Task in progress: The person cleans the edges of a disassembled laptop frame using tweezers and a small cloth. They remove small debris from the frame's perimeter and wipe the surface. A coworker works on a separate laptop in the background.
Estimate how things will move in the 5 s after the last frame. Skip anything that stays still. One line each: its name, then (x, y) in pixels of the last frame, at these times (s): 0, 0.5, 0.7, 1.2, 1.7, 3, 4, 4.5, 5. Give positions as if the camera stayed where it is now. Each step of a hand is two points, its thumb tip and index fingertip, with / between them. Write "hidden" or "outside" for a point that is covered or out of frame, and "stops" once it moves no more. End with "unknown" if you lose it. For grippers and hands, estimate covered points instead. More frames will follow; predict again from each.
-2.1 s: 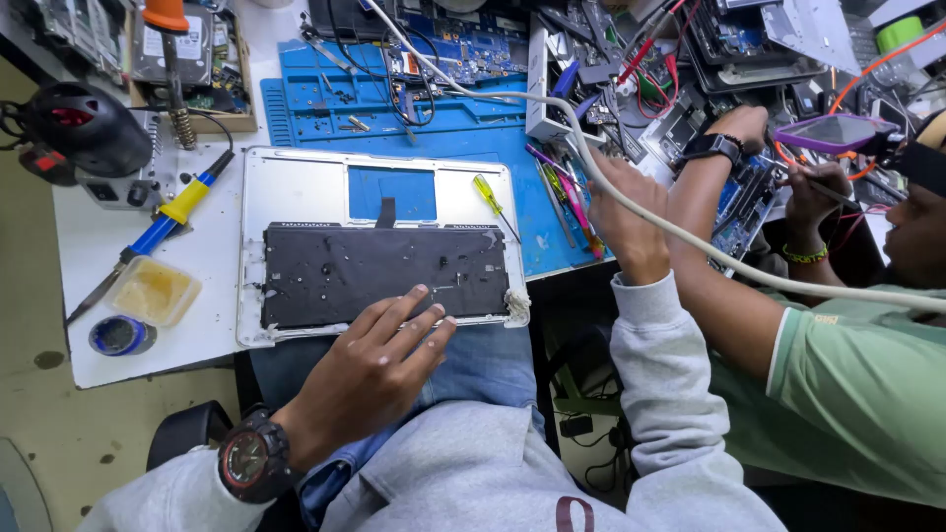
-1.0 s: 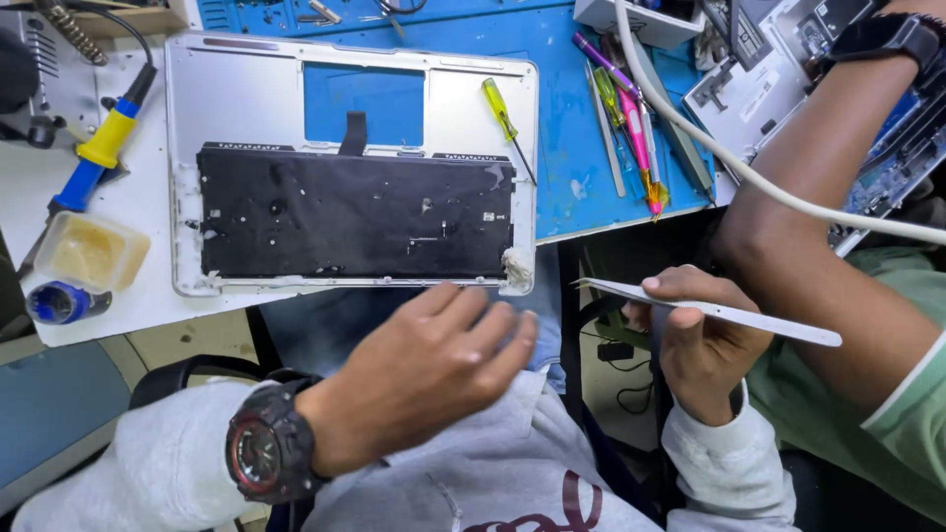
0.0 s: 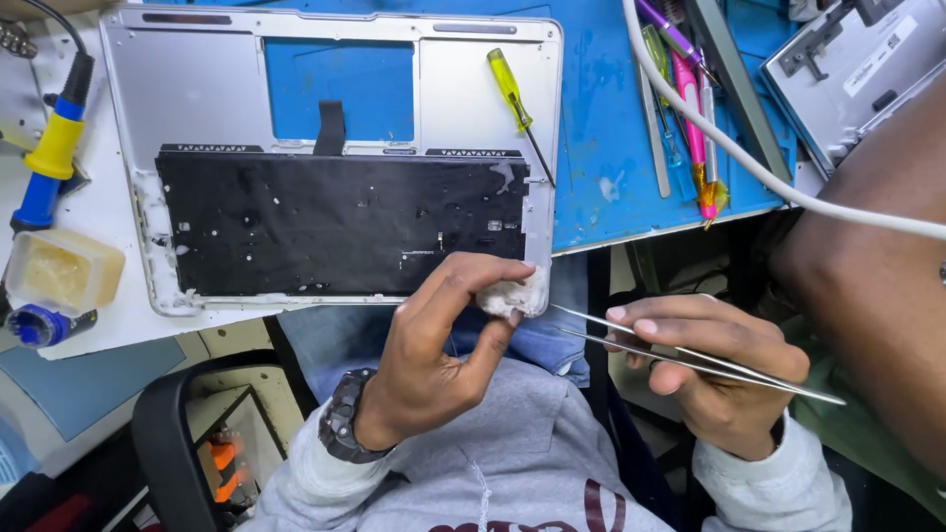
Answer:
metal tweezers: (701, 361) (685, 353) (688, 362) (690, 352) (673, 338) (663, 329) (653, 329) (665, 322) (657, 328)
crumpled white cloth wad: (511, 297) (510, 311) (512, 311) (514, 311) (523, 321) (484, 361) (469, 357) (471, 351) (461, 341)
left hand: (508, 310)/(524, 274) (530, 328)/(508, 299) (529, 325)/(504, 297) (524, 324)/(502, 297) (535, 333)/(515, 313) (521, 316)/(521, 304) (512, 309)/(512, 307) (537, 327)/(516, 298) (529, 319)/(511, 304)
right hand: (655, 386)/(642, 331) (668, 379)/(641, 327) (657, 385)/(639, 330) (667, 372)/(642, 328) (655, 351)/(625, 340) (650, 335)/(626, 309) (640, 341)/(619, 310) (656, 326)/(633, 304) (651, 345)/(626, 314)

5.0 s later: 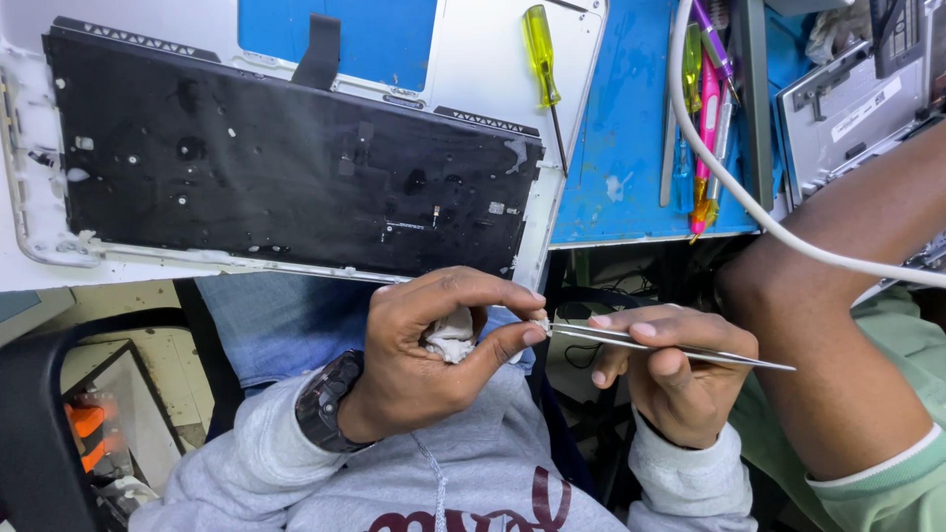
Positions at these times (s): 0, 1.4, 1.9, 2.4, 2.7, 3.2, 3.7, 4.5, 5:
metal tweezers: (671, 347) (673, 345) (669, 345) (654, 357) (652, 358) (644, 347) (638, 367) (675, 306) (648, 333)
crumpled white cloth wad: (451, 335) (445, 335) (435, 331) (426, 338) (425, 341) (431, 384) (418, 476) (401, 377) hidden
tiny white cloth scrap: (542, 325) (545, 346) (544, 346) (530, 340) (530, 348) (553, 383) (540, 414) (571, 325) (543, 269)
left hand: (548, 326)/(532, 308) (540, 346)/(514, 323) (526, 331)/(494, 321) (521, 339)/(488, 326) (522, 345)/(488, 330) (537, 400)/(493, 392) (524, 478)/(496, 490) (493, 330)/(490, 337) (462, 312)/(464, 283)
right hand: (666, 365)/(636, 327) (674, 352)/(647, 331) (677, 350)/(646, 336) (663, 379)/(633, 341) (658, 374)/(625, 345) (681, 342)/(638, 344) (663, 356)/(626, 361) (692, 308)/(658, 300) (624, 335)/(619, 305)

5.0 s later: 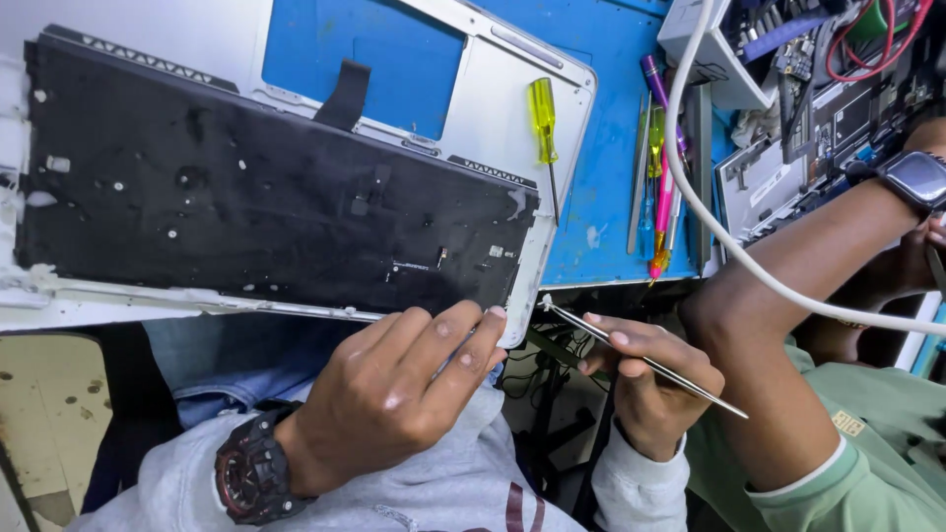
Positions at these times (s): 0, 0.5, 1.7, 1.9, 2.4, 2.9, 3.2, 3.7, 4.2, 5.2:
metal tweezers: (645, 359) (661, 296) (671, 334) (676, 336) (676, 277) (647, 287) (643, 279) (655, 286) stops
tiny white cloth scrap: (545, 301) (557, 235) (590, 262) (587, 265) (565, 271) (547, 276) (546, 273) (545, 268) (545, 273) hidden
yellow-green handled screwdriver: (545, 142) (545, 142) (566, 206) (610, 209) (618, 150) stops
left hand: (501, 343)/(499, 315) (486, 288)/(487, 277) (570, 144)/(553, 165) (631, 148)/(614, 164) (547, 262)/(576, 240) (532, 244)/(526, 254) (537, 240)/(538, 241) (537, 236)/(532, 241) (544, 238)/(533, 243) (551, 224)/(549, 225)
right hand: (626, 362)/(615, 335) (640, 292)/(629, 267) (627, 312)/(622, 293) (627, 310)/(625, 292) (674, 262)/(645, 256) (654, 285)/(624, 277) (651, 277)/(620, 266) (664, 298)/(635, 275) (650, 298)/(622, 281) (658, 304)/(629, 278)

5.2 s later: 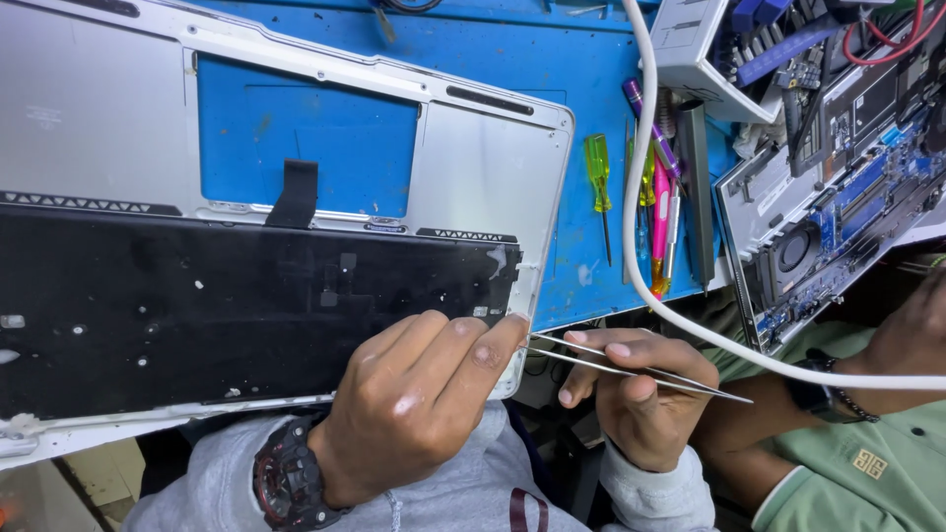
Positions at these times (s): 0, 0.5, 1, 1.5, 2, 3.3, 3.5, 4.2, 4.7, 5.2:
left hand: (517, 327)/(518, 322) (517, 328)/(511, 331) (514, 329)/(511, 331) (516, 343)/(514, 331) (524, 349)/(499, 354) (513, 366)/(510, 360) (513, 363)/(502, 361) (501, 358)/(510, 351) (513, 365)/(513, 358) (516, 364)/(506, 360)

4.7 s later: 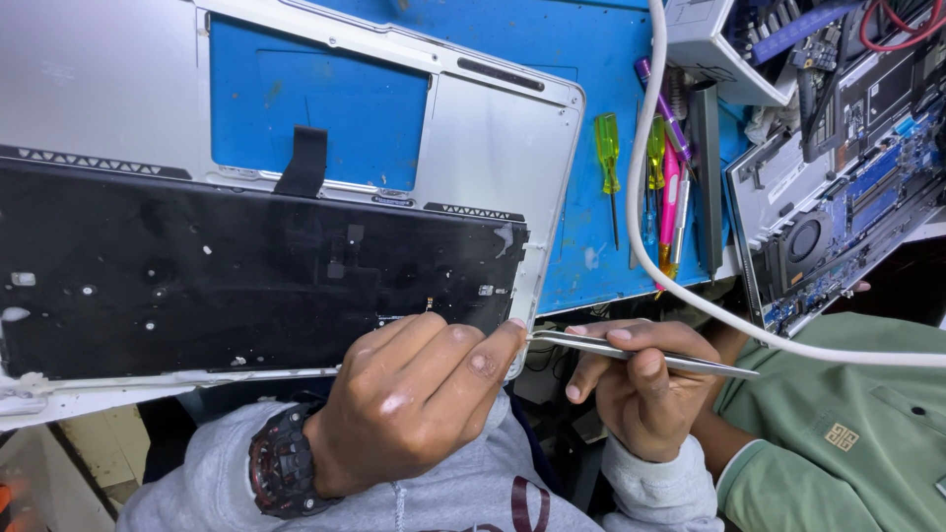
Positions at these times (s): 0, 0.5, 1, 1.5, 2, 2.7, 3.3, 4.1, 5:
metal tweezers: (645, 356) (634, 354) (642, 357) (691, 357) (689, 247) (677, 250) (674, 224) (672, 192) (674, 227)
tiny white cloth scrap: hidden hidden hidden (566, 307) (565, 194) (559, 189) (560, 154) (568, 100) (547, 155)
left hand: (518, 340)/(518, 334) (521, 339)/(511, 336) (519, 338)/(514, 333) (504, 332)/(518, 300) (449, 276)/(439, 281) (449, 275)/(428, 290) (449, 279)/(431, 287) (445, 282)/(419, 311) (433, 278)/(432, 266)
right hand: (647, 356)/(616, 334) (635, 365)/(602, 332) (635, 360)/(610, 339) (682, 358)/(658, 323) (661, 236)/(655, 222) (643, 231)/(643, 222) (640, 204)/(631, 194) (633, 174)/(631, 160) (608, 201)/(629, 206)

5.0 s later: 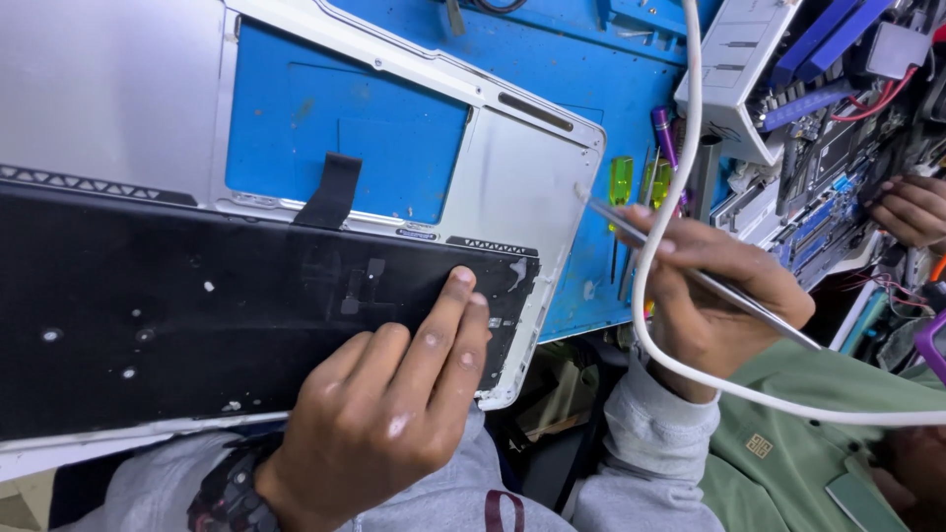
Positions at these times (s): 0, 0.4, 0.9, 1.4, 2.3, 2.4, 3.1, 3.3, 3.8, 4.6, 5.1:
metal tweezers: (702, 276) (683, 373) (730, 274) (699, 243) (715, 260) (715, 252) (731, 244) (720, 273) (679, 364) (649, 450) (718, 436)
left hand: (477, 315)/(473, 302) (545, 403)/(541, 373) (491, 319)/(477, 322) (487, 316)/(468, 316) (484, 310)/(472, 313) (483, 309)/(472, 313) (481, 312)/(468, 312) (478, 317)/(466, 317) (477, 310)/(475, 314) (482, 309)/(479, 318) (539, 471)/(559, 466)
right hand: (640, 244)/(658, 251) (621, 386)/(647, 352) (667, 224)/(667, 212) (632, 177)/(642, 177) (644, 180)/(644, 190) (644, 180)/(645, 188) (646, 196)/(643, 204) (646, 246)/(633, 232) (610, 330)/(604, 324) (585, 420)/(573, 415) (659, 442)/(647, 410)

